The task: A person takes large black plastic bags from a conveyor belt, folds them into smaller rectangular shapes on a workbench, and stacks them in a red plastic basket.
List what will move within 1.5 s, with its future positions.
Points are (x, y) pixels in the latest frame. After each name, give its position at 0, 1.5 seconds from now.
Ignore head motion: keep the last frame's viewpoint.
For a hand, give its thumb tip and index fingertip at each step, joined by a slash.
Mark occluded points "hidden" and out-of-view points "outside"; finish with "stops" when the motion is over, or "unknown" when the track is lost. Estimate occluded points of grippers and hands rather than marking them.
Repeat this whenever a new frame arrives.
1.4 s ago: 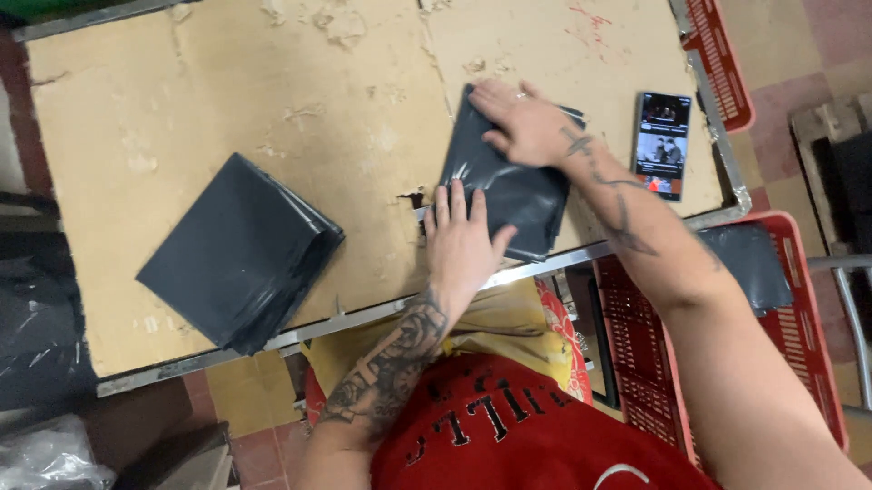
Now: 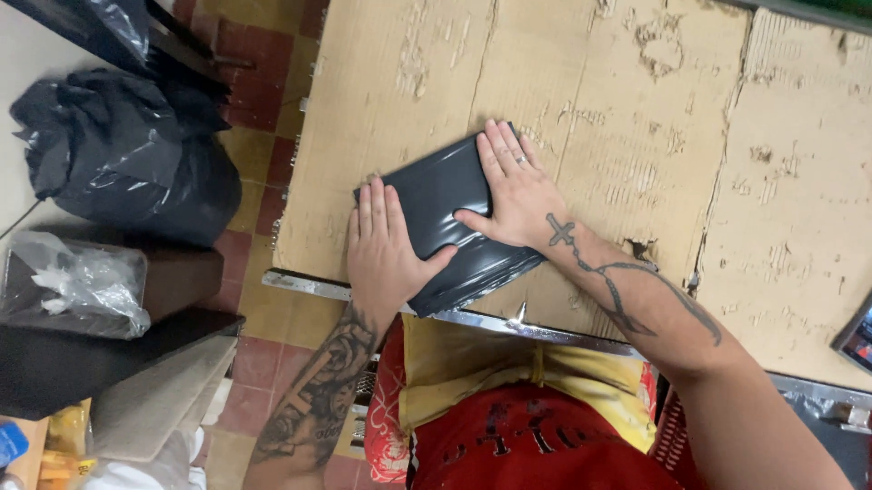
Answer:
folded black plastic bag: (447, 218) outside
folded black plastic bag: (456, 238) outside
left hand: (455, 256)/(390, 192) (708, 311)/(727, 288)
right hand: (454, 222)/(475, 144) outside

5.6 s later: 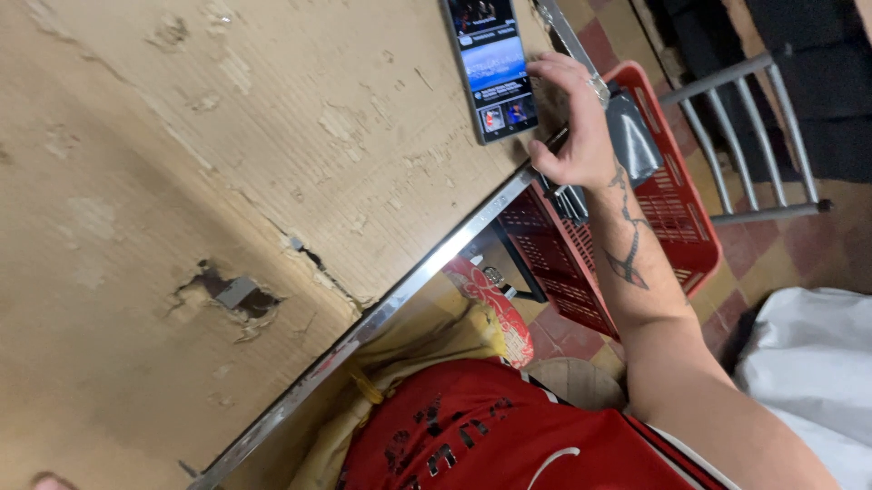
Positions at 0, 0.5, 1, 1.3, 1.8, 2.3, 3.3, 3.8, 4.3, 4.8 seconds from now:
black plastic bag: hidden hidden hidden hidden hidden outside (332, 219) (308, 184) (301, 195) (286, 202)
right hand: (530, 143)/(536, 71) (524, 148)/(530, 80) (528, 149)/(527, 75) (439, 53)/(403, 12) outside outside (492, 65)/(478, 50) (369, 30)/(381, 26) (427, 119)/(419, 104) (287, 163)/(253, 107)

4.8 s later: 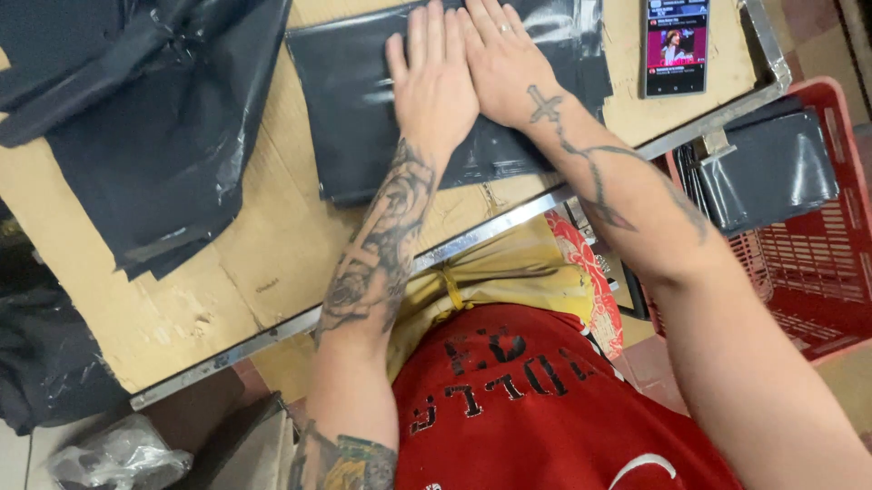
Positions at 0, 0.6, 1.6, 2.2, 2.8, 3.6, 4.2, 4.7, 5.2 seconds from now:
black plastic bag: (450, 102) (463, 95) (526, 97) (530, 89) stops
black plastic bag: (143, 122) (143, 122) (153, 104) (257, 210) (290, 223) (283, 124) (284, 124) (272, 144) (249, 126)
left hand: (463, 57)/(453, 13) (379, 169)/(369, 166) (289, 149)/(225, 86) (202, 320)/(185, 277) (300, 396)/(256, 387) (146, 140)/(81, 155) (127, 121)/(101, 135) (147, 132)/(117, 148) (116, 125)/(118, 142)
right hand: (467, 60)/(457, 12) (363, 51)/outside (467, 78)/(444, 21) (412, 108)/(387, 126) (473, 242)/(467, 236) outside outside outside outside

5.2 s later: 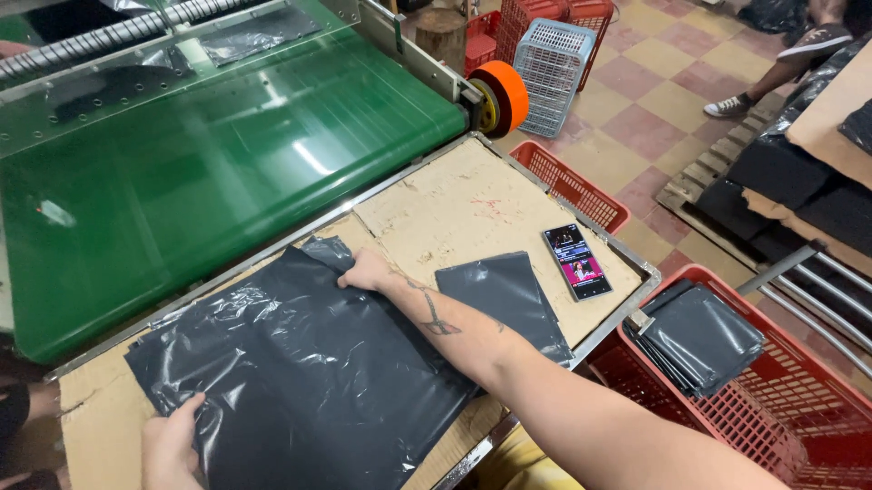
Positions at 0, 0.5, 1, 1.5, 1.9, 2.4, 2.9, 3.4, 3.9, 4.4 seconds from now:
black plastic bag: (504, 302) (504, 302) (504, 302) (504, 302) (504, 302) (504, 302) (504, 302) (504, 302) (515, 316) (512, 309)
black plastic bag: (300, 374) (311, 370) (304, 405) (330, 404) (329, 399) (366, 361) (374, 366) (367, 357) (515, 306) (511, 305)
left hand: (202, 392)/(193, 408) (212, 382)/(202, 398) (203, 451)/(208, 439) (334, 374)/(312, 350) (305, 479)/outside (418, 388)/(410, 386) (447, 400)/(445, 362) (363, 416)/(319, 396) (482, 369)/(466, 357) (480, 373)/(472, 368)
right hand: (339, 285)/(350, 276) (331, 280)/(346, 272) (376, 305)/(363, 290) (348, 366)/(318, 345) (258, 419)/(261, 362) (380, 292)/(374, 279) (339, 368)/(306, 359) (376, 313)/(360, 309) (513, 269)/(496, 261) (525, 268)/(519, 258)

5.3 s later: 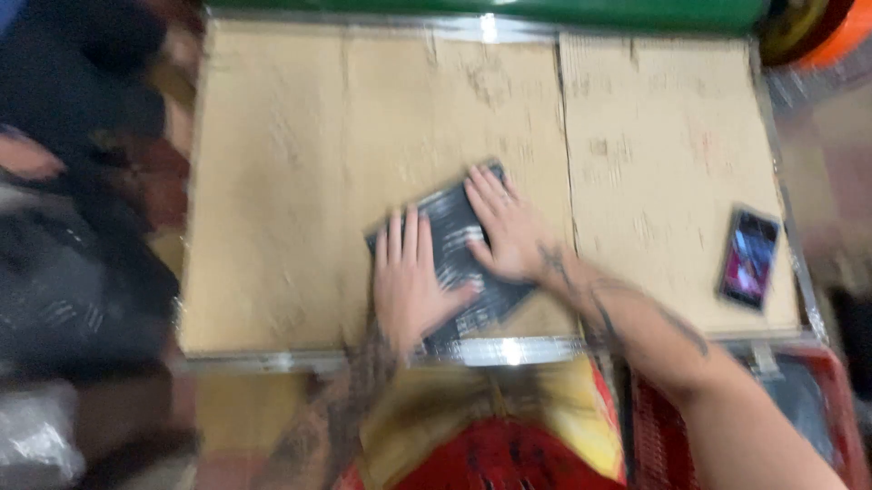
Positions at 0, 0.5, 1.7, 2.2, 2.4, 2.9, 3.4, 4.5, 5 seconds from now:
black plastic bag: (456, 265) (471, 266) (613, 293) outside outside hidden hidden hidden hidden
black plastic bag: (452, 259) (460, 258) (535, 248) outside (849, 435) (788, 407) stops
left hand: (481, 294)/(426, 223) (466, 290)/(408, 221) (564, 253)/(522, 213) outside (654, 307)/(670, 280) (409, 273)/(385, 233) (415, 278)/(394, 240) (406, 280)/(384, 239) (415, 107)/(412, 105)
right hand: (467, 244)/(464, 189) (440, 253)/(436, 195) (725, 334)/(653, 230) outside outside (786, 322)/(820, 308) (714, 295)/(770, 259) (711, 294)/(763, 261) (681, 150)/(706, 125)

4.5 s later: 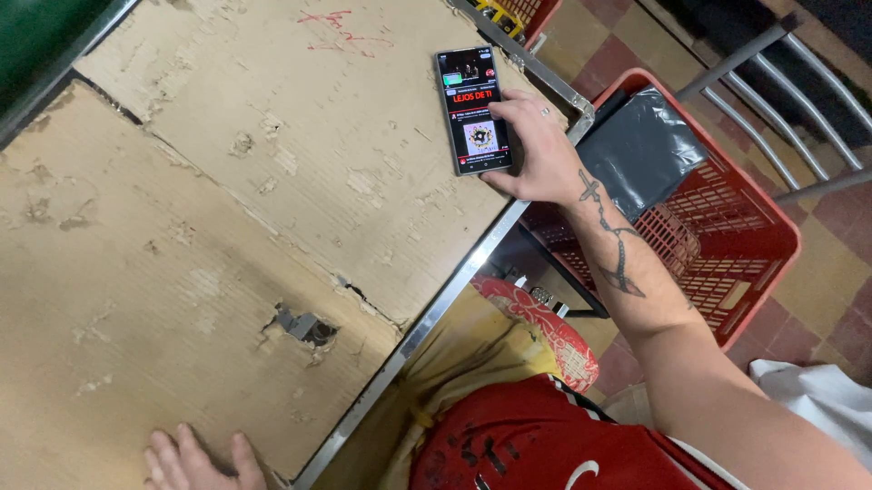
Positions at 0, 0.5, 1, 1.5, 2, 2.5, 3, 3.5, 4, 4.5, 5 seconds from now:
black plastic bag: hidden hidden hidden outside (280, 474) (291, 197) (252, 221) (311, 283) (362, 269) (373, 222) (364, 256)
left hand: (241, 436)/(180, 427) (15, 328)/(19, 320) outside outside outside (91, 177)/(99, 185) (107, 231)/(79, 221) (245, 351)/(243, 330) (366, 335)/(361, 358) (435, 258)/(429, 223) (45, 426)/(46, 400)
right hand: (484, 176)/(491, 108) (279, 115)/(266, 67) outside outside (548, 363)/(530, 294) (328, 43)/(350, 56) (362, 79)/(333, 56) (320, 217)/(275, 167) (309, 180)/(314, 200) (324, 218)/(277, 198) (285, 246)/(249, 228)

